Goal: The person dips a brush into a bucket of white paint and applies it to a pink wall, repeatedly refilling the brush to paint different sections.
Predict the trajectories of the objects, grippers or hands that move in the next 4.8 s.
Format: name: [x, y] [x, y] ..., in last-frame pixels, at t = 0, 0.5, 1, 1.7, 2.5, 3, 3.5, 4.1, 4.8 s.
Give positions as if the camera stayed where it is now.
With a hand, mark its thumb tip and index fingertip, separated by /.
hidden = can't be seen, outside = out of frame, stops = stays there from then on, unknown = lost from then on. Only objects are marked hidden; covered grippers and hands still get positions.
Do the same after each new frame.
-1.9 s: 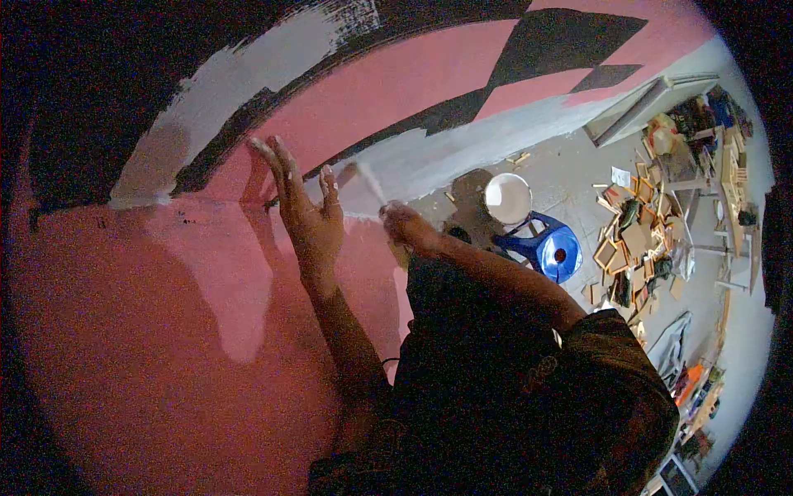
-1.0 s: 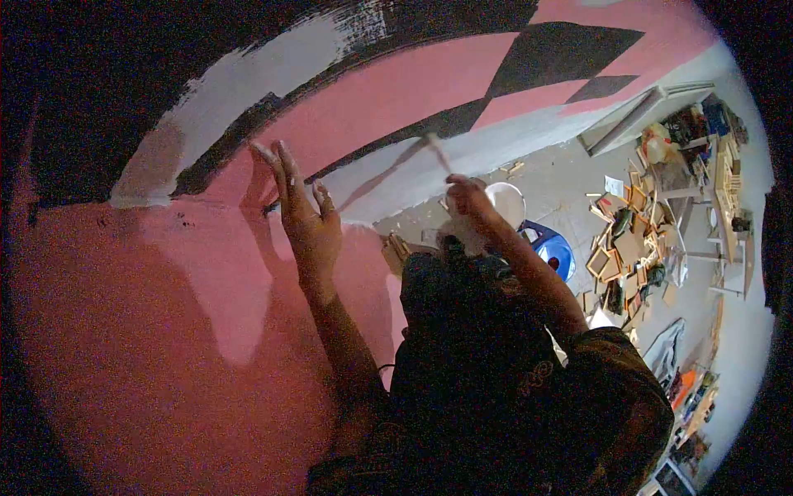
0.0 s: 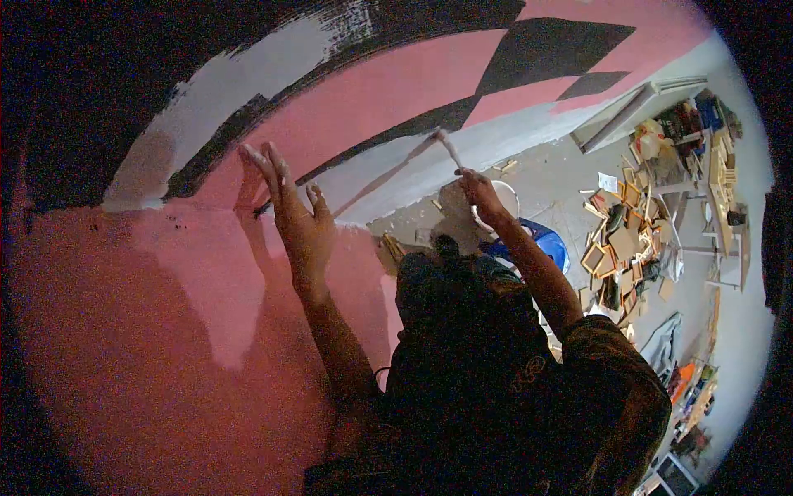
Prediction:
paint brush: [451, 151] [373, 201] [443, 156] [457, 165] [435, 165] [615, 264] [597, 301] [603, 304] [608, 318]
left hand: [307, 184]/[271, 141] [309, 183]/[275, 142] [307, 192]/[273, 152] [338, 187]/[305, 143] [398, 283]/[355, 262] [599, 278]/[602, 261] [580, 328]/[577, 314] [533, 368]/[527, 352] [510, 377]/[499, 362]
right hand: [465, 174]/[457, 175] [395, 221]/[387, 218] [446, 179]/[439, 180] [457, 184]/[451, 185] [451, 184]/[444, 179] [611, 270]/[608, 270] [599, 306]/[596, 310] [600, 314]/[600, 317] [600, 330]/[599, 333]

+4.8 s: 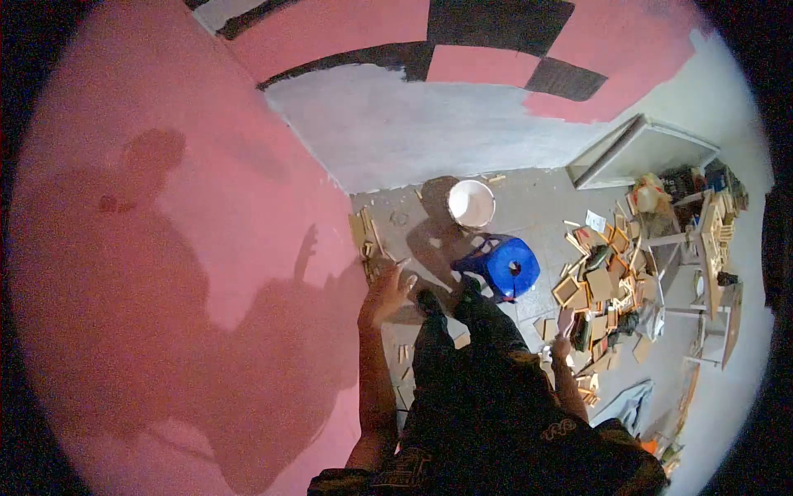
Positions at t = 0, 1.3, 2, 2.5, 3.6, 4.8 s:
paint brush: [565, 325] [537, 304] [518, 266] [498, 230] [477, 200] [429, 94]
left hand: [414, 280]/[406, 261] [433, 249]/[437, 228] [410, 172]/[415, 161] [452, 201]/[455, 198] [445, 222]/[442, 219] [385, 8]/outside
right hand: [554, 337]/[552, 341] [538, 309]/[538, 320] [517, 274]/[512, 283] [499, 241]/[497, 244] [479, 204]/[482, 207] [434, 114]/[430, 115]

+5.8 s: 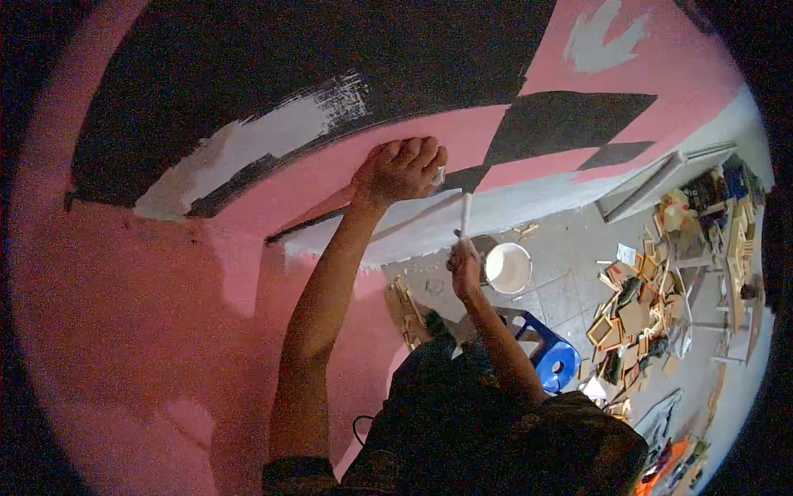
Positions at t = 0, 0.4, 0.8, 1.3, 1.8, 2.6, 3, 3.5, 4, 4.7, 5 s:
paint brush: [466, 217] [418, 240] [443, 216] [463, 261] [569, 277] [587, 338] [561, 315] [518, 287] [505, 277] [505, 273] [519, 274]
left hand: [436, 166]/[433, 150] [437, 164]/[437, 149] [437, 165]/[436, 150] [423, 316]/[413, 305] [484, 392]/[479, 384] outside/[460, 494] [474, 384]/[464, 379] [493, 304]/[488, 300] [470, 302]/[467, 299] [468, 315]/[467, 313] [475, 319]/[474, 317]
right hand: [459, 243]/[453, 234] [427, 263]/[419, 261] [438, 240]/[430, 236] [479, 280]/[470, 276] [577, 293]/[570, 293] [588, 356]/[582, 352] [564, 329]/[558, 328] [523, 293]/[524, 295] [508, 277]/[513, 278] [512, 278]/[513, 278] [526, 278]/[526, 282]

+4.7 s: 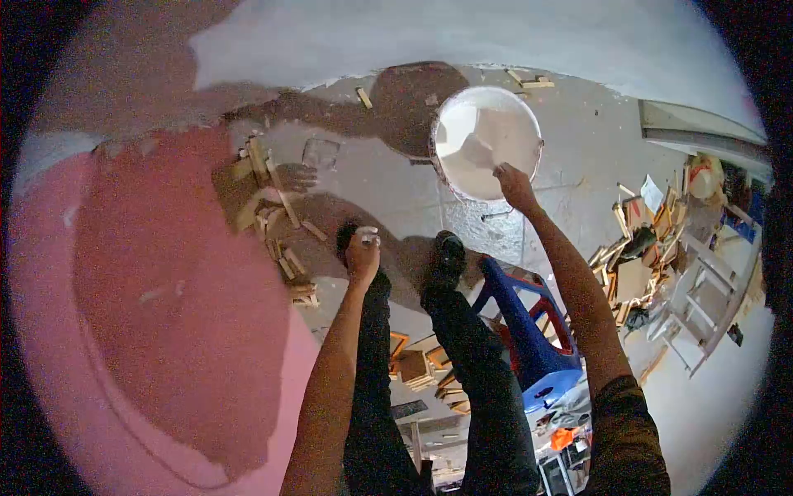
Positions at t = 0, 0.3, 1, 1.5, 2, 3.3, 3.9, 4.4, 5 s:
paint brush: [481, 156] [520, 173] [738, 348] [703, 454] [672, 478] hidden hidden hidden hidden
left hand: [375, 240]/[373, 233] [383, 269]/[381, 262] unknown
right hand: [497, 173]/[498, 173] [537, 191]/[531, 197] [725, 376]/[708, 380] [700, 457]/[685, 456] [669, 476]/[660, 476] unknown

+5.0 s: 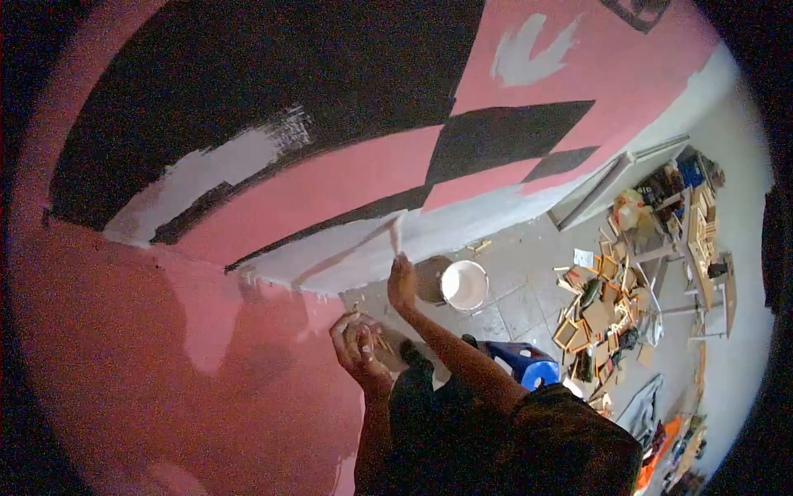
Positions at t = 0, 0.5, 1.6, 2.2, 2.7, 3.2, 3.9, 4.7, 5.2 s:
paint brush: [396, 238] [377, 247] [530, 319] [472, 289] [465, 286] [489, 281] [559, 263] [406, 248] [427, 227]
left hand: [377, 335]/[363, 317] [340, 339]/[337, 328] [490, 338]/[482, 336] [467, 317]/[464, 316] [462, 317]/[459, 315] [474, 320]/[471, 316] [508, 313]/[500, 299] [381, 290]/[381, 279] [389, 284]/[387, 275]
right hand: [395, 264]/[401, 255] [377, 270]/[380, 265] [537, 327]/[539, 330] [475, 293]/[478, 293] [465, 294]/[468, 293] [497, 291]/[496, 290] [561, 277]/[559, 282] [422, 266]/[422, 262] [442, 241]/[441, 243]

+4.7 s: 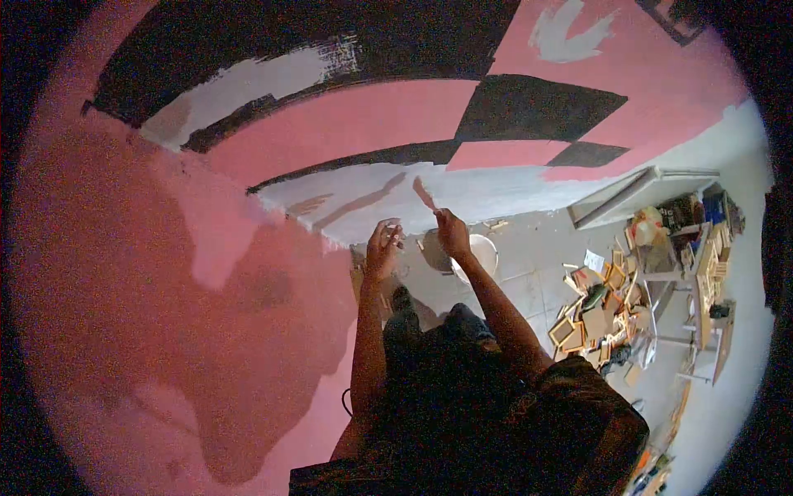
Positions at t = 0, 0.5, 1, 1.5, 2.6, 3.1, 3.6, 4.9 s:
paint brush: [425, 196] [449, 182] [498, 195] [441, 187] [404, 193] [461, 186] [571, 262] [322, 220]
left hand: [394, 230]/[395, 220] [403, 225]/[402, 217] [435, 247]/[435, 242] [397, 250]/[395, 244] [354, 255]/[357, 247] [392, 264]/[393, 256] [489, 290]/[493, 277] [320, 260]/[328, 250]
right hand: [437, 216]/[438, 213] [460, 198]/[460, 201] [507, 213]/[503, 211] [441, 209]/[435, 204] [403, 214]/[401, 216] [469, 204]/[463, 196] [571, 278]/[564, 274] [330, 239]/[331, 237]

